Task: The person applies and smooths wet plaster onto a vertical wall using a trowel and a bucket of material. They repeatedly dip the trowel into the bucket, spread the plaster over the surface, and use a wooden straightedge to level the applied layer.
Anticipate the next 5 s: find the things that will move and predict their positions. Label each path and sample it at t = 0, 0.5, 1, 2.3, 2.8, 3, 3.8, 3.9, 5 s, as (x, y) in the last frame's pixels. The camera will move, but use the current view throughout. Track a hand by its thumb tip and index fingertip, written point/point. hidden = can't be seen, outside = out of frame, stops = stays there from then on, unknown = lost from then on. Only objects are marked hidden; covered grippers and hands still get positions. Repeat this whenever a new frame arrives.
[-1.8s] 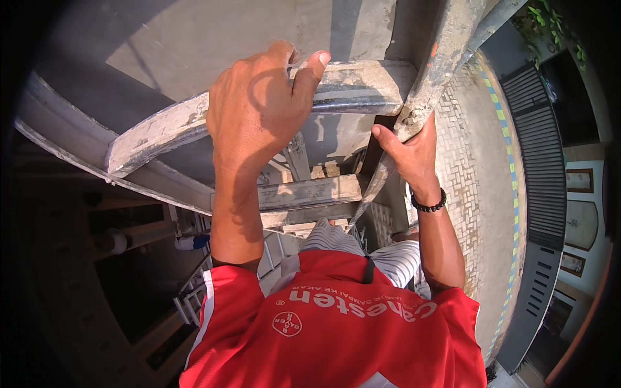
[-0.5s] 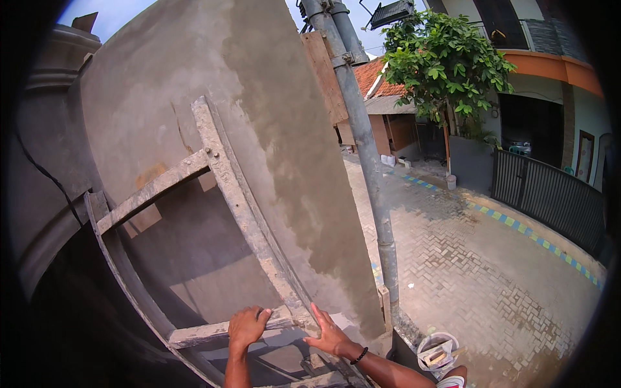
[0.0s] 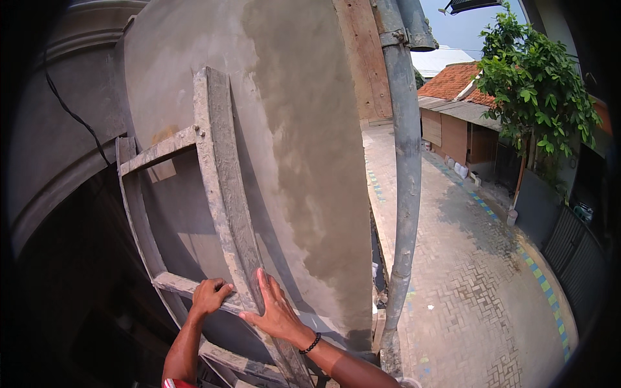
left hand: (231, 287)/(225, 291) (230, 297)/(226, 297) (233, 298)/(228, 298) (205, 264)/(199, 253) (165, 127)/(169, 135) (171, 126)/(164, 124) (168, 147)/(171, 143) (167, 146)/(169, 143) (136, 151)/(140, 145)
right hand: (246, 314)/(266, 269) (245, 324)/(264, 281) (250, 325)/(267, 281) (226, 238)/(247, 188) (230, 239)/(250, 188) (229, 238)/(251, 188) (232, 239)/(255, 192) (232, 239)/(255, 192) (211, 238)/(231, 190)

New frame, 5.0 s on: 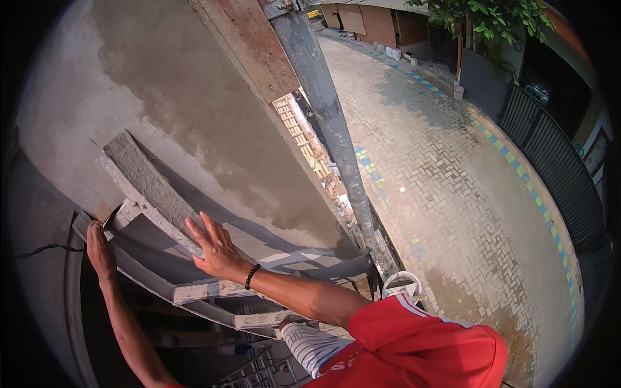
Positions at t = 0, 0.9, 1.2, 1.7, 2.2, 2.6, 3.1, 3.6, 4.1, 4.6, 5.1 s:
thin tan rectangular sheet: (110, 215) (336, 295) (389, 304) (398, 295) (384, 267) stops
left hand: (99, 230)/(98, 223) (309, 296)/(307, 293) (246, 290)/(208, 287) (232, 268)/(193, 279) (195, 284)/(164, 285) (153, 306)/(136, 293) (237, 276)/(202, 282) (258, 262)/(245, 258) (264, 263)/(237, 261) stops
right hand: (197, 256)/(189, 218) (350, 300)/(335, 301) (396, 309)/(398, 305) (400, 301)/(405, 301) (383, 273)/(388, 273) (387, 275)/(391, 273) (375, 295)/(375, 292) (347, 250)/(341, 242) unknown

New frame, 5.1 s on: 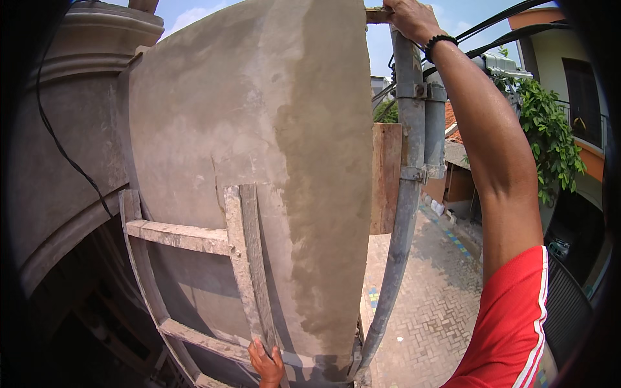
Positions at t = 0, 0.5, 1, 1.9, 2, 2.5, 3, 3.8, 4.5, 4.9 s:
small cement-stained wood piece: (378, 16) (367, 6) (363, 171) (330, 349) (328, 362) hidden hidden hidden hidden hidden
left hand: (274, 351)/(255, 339) (277, 351)/(263, 343) (280, 350)/(262, 339) (268, 349)/(250, 340) (268, 349)/(250, 340) (267, 353)/(245, 344) (314, 335)/(281, 318) (367, 160)/(353, 109) stops
right hand: (383, 11)/(386, 4) (369, 4)/outside (378, 0)/outside (333, 346)/(333, 341) (330, 357)/(329, 353) (347, 364)/(347, 356) (399, 154)/(396, 130) (373, 138)/(373, 130) (373, 139)/(372, 129) (377, 141)/(377, 131)

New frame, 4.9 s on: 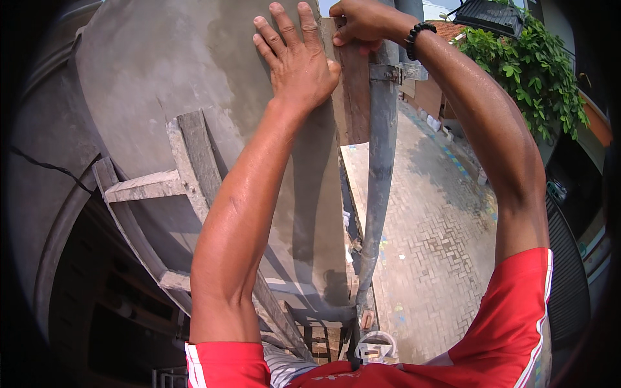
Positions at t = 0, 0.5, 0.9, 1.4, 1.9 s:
wide reddish-brown wooden board: (352, 85) (349, 87) (347, 88) (350, 98) (348, 136)
left hand: (327, 60)/(302, 5) (329, 64)/(304, 9) (325, 77)/(306, 13) (317, 58)/(307, 15) (330, 73)/(308, 13)
right hand: (339, 42)/(340, 32) (331, 45)/(328, 31) (336, 49)/(331, 27) (348, 68)/(348, 54) (360, 133)/(360, 125)

